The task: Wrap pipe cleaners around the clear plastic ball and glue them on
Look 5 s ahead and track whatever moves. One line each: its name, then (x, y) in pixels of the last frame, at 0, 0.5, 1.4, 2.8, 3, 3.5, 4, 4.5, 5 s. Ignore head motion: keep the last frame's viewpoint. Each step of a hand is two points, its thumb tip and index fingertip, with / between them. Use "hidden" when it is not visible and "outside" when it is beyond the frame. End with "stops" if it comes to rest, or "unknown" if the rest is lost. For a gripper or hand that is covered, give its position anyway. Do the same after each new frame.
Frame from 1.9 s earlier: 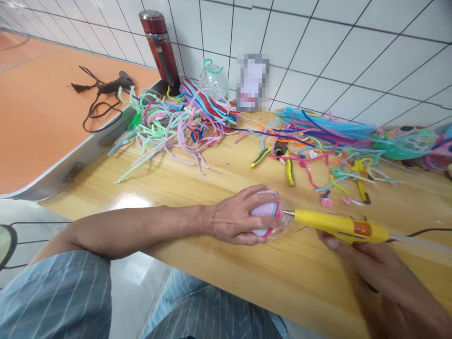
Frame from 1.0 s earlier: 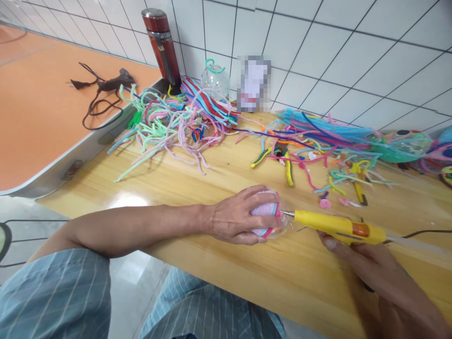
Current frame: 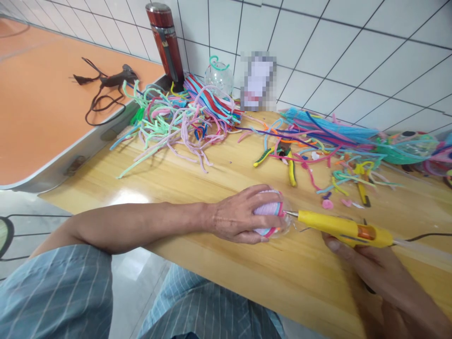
yellow hot glue gun: (347, 230) (347, 229) (347, 228) (356, 226) (427, 213) (435, 229) outside stops
left hand: (264, 243)/(282, 224) (265, 242)/(282, 224) (265, 242)/(281, 224) (262, 238)/(279, 223) (261, 237)/(279, 220) (262, 235)/(279, 219) (262, 236)/(282, 220) (262, 234)/(281, 215) (265, 226)/(274, 215)
right hand: (320, 241)/(319, 241) (320, 237)/(319, 238) (320, 237)/(322, 242) (334, 233)/(331, 236) (387, 213)/(378, 218) (410, 233)/(419, 246) (328, 239)/(326, 228) (262, 233)/(286, 200) (256, 225)/(285, 200)

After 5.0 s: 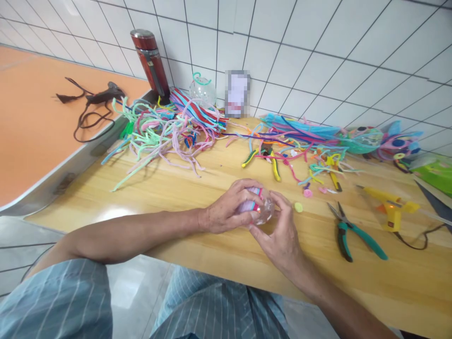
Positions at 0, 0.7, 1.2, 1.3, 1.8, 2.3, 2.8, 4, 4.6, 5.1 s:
left hand: (256, 217)/(263, 206) (255, 205)/(252, 196) (253, 205)/(255, 184) (253, 206)/(255, 184) (253, 208)/(257, 184) (254, 209)/(260, 184) (254, 206)/(257, 182) (252, 217)/(263, 180) (253, 219)/(268, 185) (252, 215)/(265, 188)
right hand: (249, 218)/(271, 193) (245, 217)/(267, 195) (245, 217)/(268, 195) (245, 217)/(267, 195) (246, 217)/(268, 196) (246, 218)/(270, 196) (244, 217)/(269, 195) (250, 218)/(269, 190) (247, 221)/(261, 187) (333, 235)/(357, 216)

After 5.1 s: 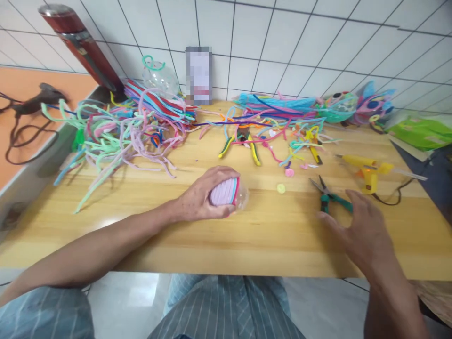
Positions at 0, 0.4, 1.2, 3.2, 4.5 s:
teal-handled needle-nose pliers: (329, 200) (333, 201) (266, 213) hidden (264, 213)
left hand: (232, 207)/(241, 177) (234, 209)/(241, 178) (235, 208)/(238, 175) (238, 216)/(242, 174) (234, 214)/(240, 176)
right hand: (316, 209)/(337, 186) (322, 207)/(336, 193) (272, 216)/(264, 207) unknown

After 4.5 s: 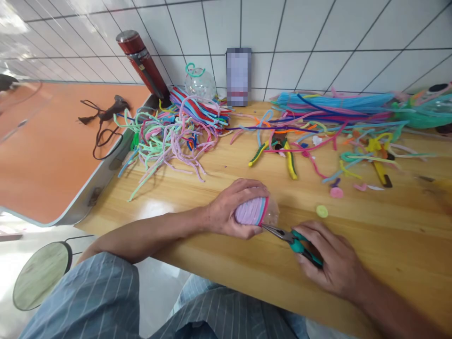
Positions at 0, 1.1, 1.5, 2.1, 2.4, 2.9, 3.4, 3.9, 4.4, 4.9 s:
teal-handled needle-nose pliers: (298, 243) (300, 244) (308, 242) (302, 240) (300, 240) (300, 240) (302, 241) (301, 242) (306, 241) (373, 194)
left hand: (261, 234)/(272, 195) (261, 222)/(265, 188) (261, 220)/(264, 187) (261, 224)/(269, 192) (262, 225)/(271, 192) (263, 226)/(270, 193) (262, 224)/(270, 192) (263, 227)/(271, 193) (261, 222)/(269, 192) (259, 218)/(264, 189)
right hand: (299, 246)/(293, 231) (294, 240)/(290, 234) (304, 242)/(299, 231) (302, 243)/(296, 227) (300, 245)/(294, 227) (299, 242)/(300, 227) (302, 244)/(301, 228) (298, 242)/(301, 228) (303, 244)/(304, 227) (361, 199)/(366, 191)

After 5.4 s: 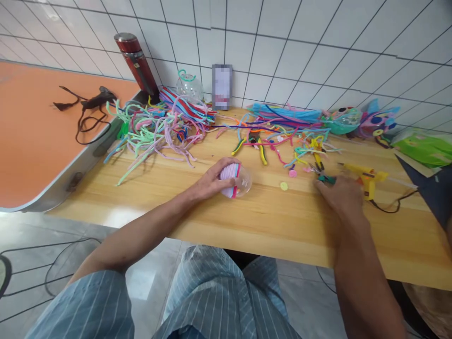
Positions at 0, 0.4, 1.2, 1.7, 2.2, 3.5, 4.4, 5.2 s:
left hand: (239, 182)/(240, 165) (234, 172)/(236, 160) (235, 173)/(237, 160) (239, 181)/(238, 159) stops
right hand: (315, 176)/(331, 184) (247, 193)/(260, 163) (224, 200)/(246, 160) (228, 193)/(247, 160) (227, 194)/(248, 160) (228, 194)/(246, 163) stops

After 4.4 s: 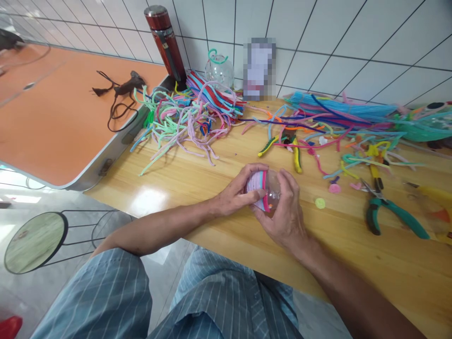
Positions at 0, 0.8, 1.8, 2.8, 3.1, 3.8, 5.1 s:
left hand: (266, 194)/(268, 169) (265, 194)/(270, 171) (257, 174)/(257, 175) (257, 170)/(258, 176) (255, 167)/(256, 174) (269, 197)/(268, 165) (268, 196)/(265, 162)

